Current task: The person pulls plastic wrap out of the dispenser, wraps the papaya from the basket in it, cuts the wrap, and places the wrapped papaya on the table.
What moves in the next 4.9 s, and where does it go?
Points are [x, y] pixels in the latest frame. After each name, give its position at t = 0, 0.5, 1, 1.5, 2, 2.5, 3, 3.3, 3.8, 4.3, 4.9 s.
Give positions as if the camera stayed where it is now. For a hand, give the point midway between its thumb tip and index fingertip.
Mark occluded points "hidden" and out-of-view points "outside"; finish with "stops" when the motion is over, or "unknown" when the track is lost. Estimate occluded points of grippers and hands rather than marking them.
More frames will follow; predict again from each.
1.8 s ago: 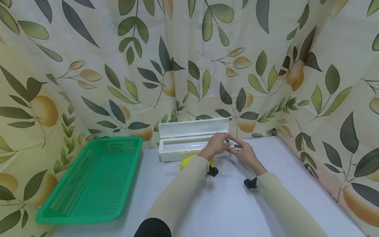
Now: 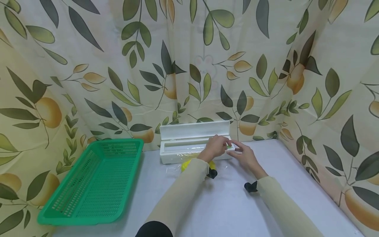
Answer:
clear plastic wrap sheet: [188, 162] [188, 162] [188, 162] [188, 162] [188, 162] [188, 162] [191, 165] [188, 164] [187, 167] [186, 171] [183, 176]
small green cutter slider: [229, 147] [214, 147] [184, 150] [165, 151] stops
left hand: [235, 147] [221, 147] [192, 150] [173, 151] [169, 150] [173, 149] [175, 152] [174, 152] [172, 154] [173, 162] [174, 171]
right hand: [235, 146] [235, 145] [234, 144] [235, 144] [235, 144] [235, 147] [232, 149] [232, 149] [233, 150] [236, 157] [237, 169]

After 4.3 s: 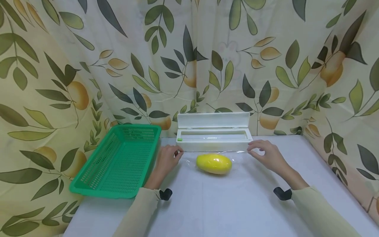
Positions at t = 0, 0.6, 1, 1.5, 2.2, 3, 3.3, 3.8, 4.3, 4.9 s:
yellow papaya: [214, 164] [214, 164] [214, 164] [214, 164] [214, 164] [214, 164] [214, 164] [214, 164] [208, 170] [206, 170]
clear plastic wrap sheet: [214, 161] [213, 166] [214, 167] [213, 169] [213, 172] [212, 173] [212, 171] [211, 168] [213, 169] [213, 170]
left hand: [189, 152] [190, 160] [188, 164] [189, 168] [191, 169] [187, 167] [194, 164] [201, 162] [212, 167] [218, 168]
right hand: [255, 152] [255, 164] [255, 167] [251, 173] [250, 175] [258, 170] [250, 162] [240, 159] [225, 155] [219, 161]

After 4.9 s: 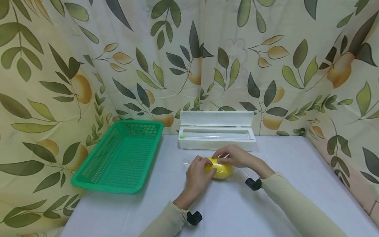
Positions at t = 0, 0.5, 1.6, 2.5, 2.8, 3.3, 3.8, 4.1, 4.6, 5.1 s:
clear plastic wrap sheet: [219, 169] [220, 176] [220, 181] [221, 174] [221, 174] [220, 173] [219, 172] stops
left hand: [220, 167] [220, 169] [218, 181] [225, 191] [224, 185] [222, 180] [221, 176] [223, 177] [224, 175] [222, 173]
right hand: [222, 160] [227, 163] [234, 179] [236, 186] [237, 182] [234, 182] [231, 171] [231, 173] [229, 174] [227, 172]

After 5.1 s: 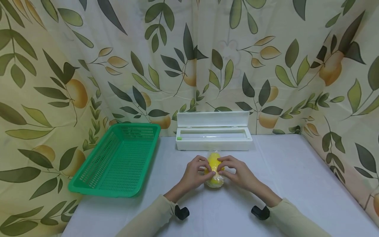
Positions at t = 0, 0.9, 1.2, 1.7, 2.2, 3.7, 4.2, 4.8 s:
clear plastic wrap sheet: [215, 171] [216, 172] [216, 171] [215, 171] [215, 170] [218, 170] [223, 176] [214, 179]
right hand: [224, 172] [226, 174] [227, 175] [226, 174] [225, 171] [238, 163] [237, 160] [228, 175]

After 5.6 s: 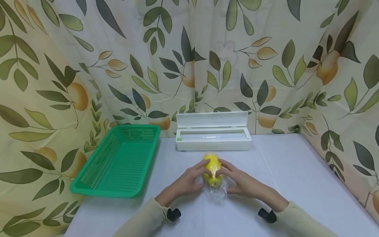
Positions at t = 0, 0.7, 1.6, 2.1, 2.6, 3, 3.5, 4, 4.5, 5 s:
left hand: [214, 180] [219, 178] [216, 175] [215, 171] [215, 173] [216, 167] stops
right hand: [227, 184] [227, 178] [221, 174] [219, 171] [219, 175] [220, 170] stops

